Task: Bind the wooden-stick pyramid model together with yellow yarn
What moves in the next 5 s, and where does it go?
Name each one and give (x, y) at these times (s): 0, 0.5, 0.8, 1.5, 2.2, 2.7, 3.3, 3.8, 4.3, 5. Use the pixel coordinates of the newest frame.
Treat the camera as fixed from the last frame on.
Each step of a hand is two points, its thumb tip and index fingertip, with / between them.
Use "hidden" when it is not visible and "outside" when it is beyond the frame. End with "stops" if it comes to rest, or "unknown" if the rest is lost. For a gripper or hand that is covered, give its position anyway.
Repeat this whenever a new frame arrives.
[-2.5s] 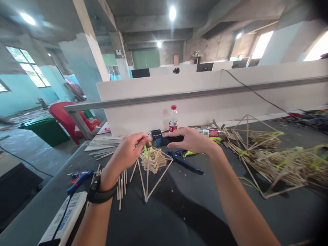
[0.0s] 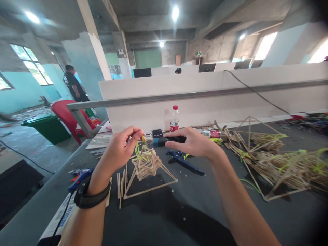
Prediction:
wooden-stick pyramid model with yellow yarn: (147, 167) (150, 166) (143, 171) (143, 160) (150, 166) (148, 172) (149, 171) (144, 168) (145, 170) (138, 170)
black and blue utility knife: (165, 141) (166, 140) (167, 140) (165, 134) (169, 142) (169, 141) (173, 140) (166, 145) (166, 143) (165, 144)
left hand: (143, 133)/(144, 138) (139, 131)/(140, 136) (138, 131)/(140, 136) (136, 130)/(138, 134) (138, 131)/(140, 133) (138, 132)/(142, 132) (140, 131)/(143, 138) (140, 131)/(141, 136) (136, 128)/(138, 133) (134, 127)/(135, 132)

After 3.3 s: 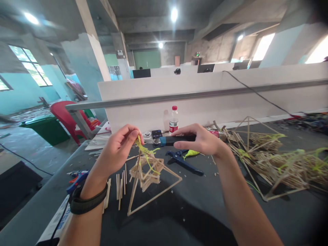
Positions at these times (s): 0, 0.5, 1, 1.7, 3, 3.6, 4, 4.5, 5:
wooden-stick pyramid model with yellow yarn: (148, 172) (143, 170) (143, 172) (137, 171) (142, 160) (132, 168) (137, 165) (146, 163) (139, 167)
black and blue utility knife: (172, 141) (165, 146) (165, 144) (163, 145) (161, 140) (166, 142) (161, 146) (163, 140) (159, 142)
left hand: (139, 133)/(142, 140) (138, 132)/(140, 137) (135, 129)/(137, 134) (132, 129)/(134, 133) (132, 127)/(135, 132) (128, 127)/(131, 131) (129, 127)/(133, 133) (136, 131)/(140, 134) (135, 130)/(138, 134)
right hand: (175, 145)/(171, 140) (170, 153)/(165, 145) (168, 150)/(164, 143) (166, 149)/(164, 144) (163, 142)/(162, 140) (169, 144)/(166, 141) (164, 149)/(161, 147) (166, 145)/(163, 141) (159, 144)/(159, 145)

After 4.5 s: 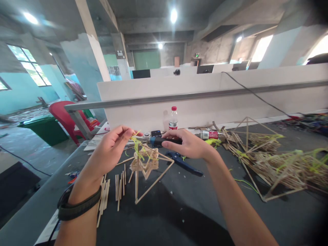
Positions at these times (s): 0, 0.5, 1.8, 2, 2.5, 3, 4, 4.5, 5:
wooden-stick pyramid model with yellow yarn: (145, 163) (138, 167) (146, 171) (143, 169) (146, 169) (142, 165) (144, 174) (138, 173) (140, 175)
black and blue utility knife: (162, 141) (158, 143) (163, 144) (162, 145) (164, 143) (161, 145) (167, 144) (162, 146) (159, 146)
left hand: (135, 131)/(139, 134) (135, 131)/(137, 134) (138, 134)/(140, 138) (140, 135)/(141, 138) (138, 134)/(140, 136) (136, 134)/(137, 135) (135, 130)/(134, 138) stops
right hand: (165, 145)/(162, 141) (158, 145)/(159, 146) (166, 148)/(165, 146) (164, 148)/(163, 147) (167, 147)/(164, 142) (163, 148)/(163, 146) (170, 148)/(167, 144) (166, 151)/(163, 148) (161, 151)/(159, 149)

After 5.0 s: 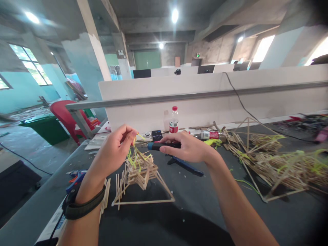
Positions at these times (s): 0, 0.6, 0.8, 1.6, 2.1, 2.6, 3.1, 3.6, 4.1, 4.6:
wooden-stick pyramid model with yellow yarn: (141, 174) (142, 171) (140, 181) (138, 180) (144, 173) (143, 171) (142, 174) (147, 170) (147, 171) (147, 178)
black and blue utility knife: (160, 146) (166, 140) (167, 143) (162, 148) (163, 146) (162, 147) (161, 147) (166, 138) (170, 146) (161, 148)
right hand: (162, 150)/(160, 148) (168, 144)/(168, 138) (172, 146)/(168, 142) (166, 153)/(164, 150) (166, 151)/(162, 148) (164, 151)/(162, 150) (162, 150)/(160, 149) (168, 142)/(169, 136) (173, 150)/(169, 148) (162, 150)/(162, 153)

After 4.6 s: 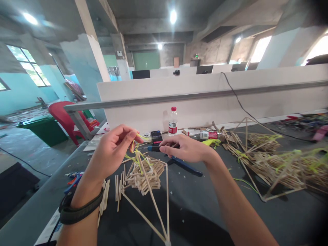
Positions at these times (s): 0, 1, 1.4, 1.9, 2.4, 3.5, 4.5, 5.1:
wooden-stick pyramid model with yellow yarn: (145, 179) (137, 176) (138, 175) (135, 169) (140, 165) (143, 155) (140, 151) (143, 150)
black and blue utility knife: (159, 148) (159, 149) (157, 149) (154, 147) (155, 145) (155, 140) (151, 135) (157, 130)
left hand: (138, 133)/(139, 138) (135, 134)/(137, 138) (135, 134)/(138, 140) (134, 132)/(135, 138) (133, 131)/(134, 137) (137, 132)/(136, 139) (133, 132)/(127, 121) (130, 131)/(134, 129)
right hand: (161, 151)/(161, 154) (161, 152)/(159, 154) (158, 150)/(158, 154) (154, 150)/(156, 149) (156, 147)/(159, 146) (154, 142)/(157, 142) (152, 138)/(154, 134) (158, 134)/(160, 132)

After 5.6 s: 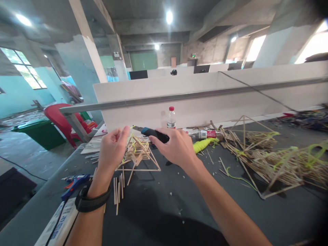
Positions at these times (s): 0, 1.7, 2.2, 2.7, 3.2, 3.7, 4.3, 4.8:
wooden-stick pyramid model with yellow yarn: (138, 152) hidden (127, 188) (139, 161) (138, 150) (140, 153) (140, 154) (142, 150)
black and blue utility knife: (152, 134) (154, 152) (149, 155) (150, 139) (149, 135) (150, 134) (149, 135) (152, 134)
right hand: (153, 137)/(154, 133) (158, 155)/(156, 150) (150, 159)/(149, 153) (151, 144)/(151, 137) (149, 140)/(151, 132) (152, 139)/(153, 130) (150, 140)/(150, 134) (155, 138)/(153, 129)

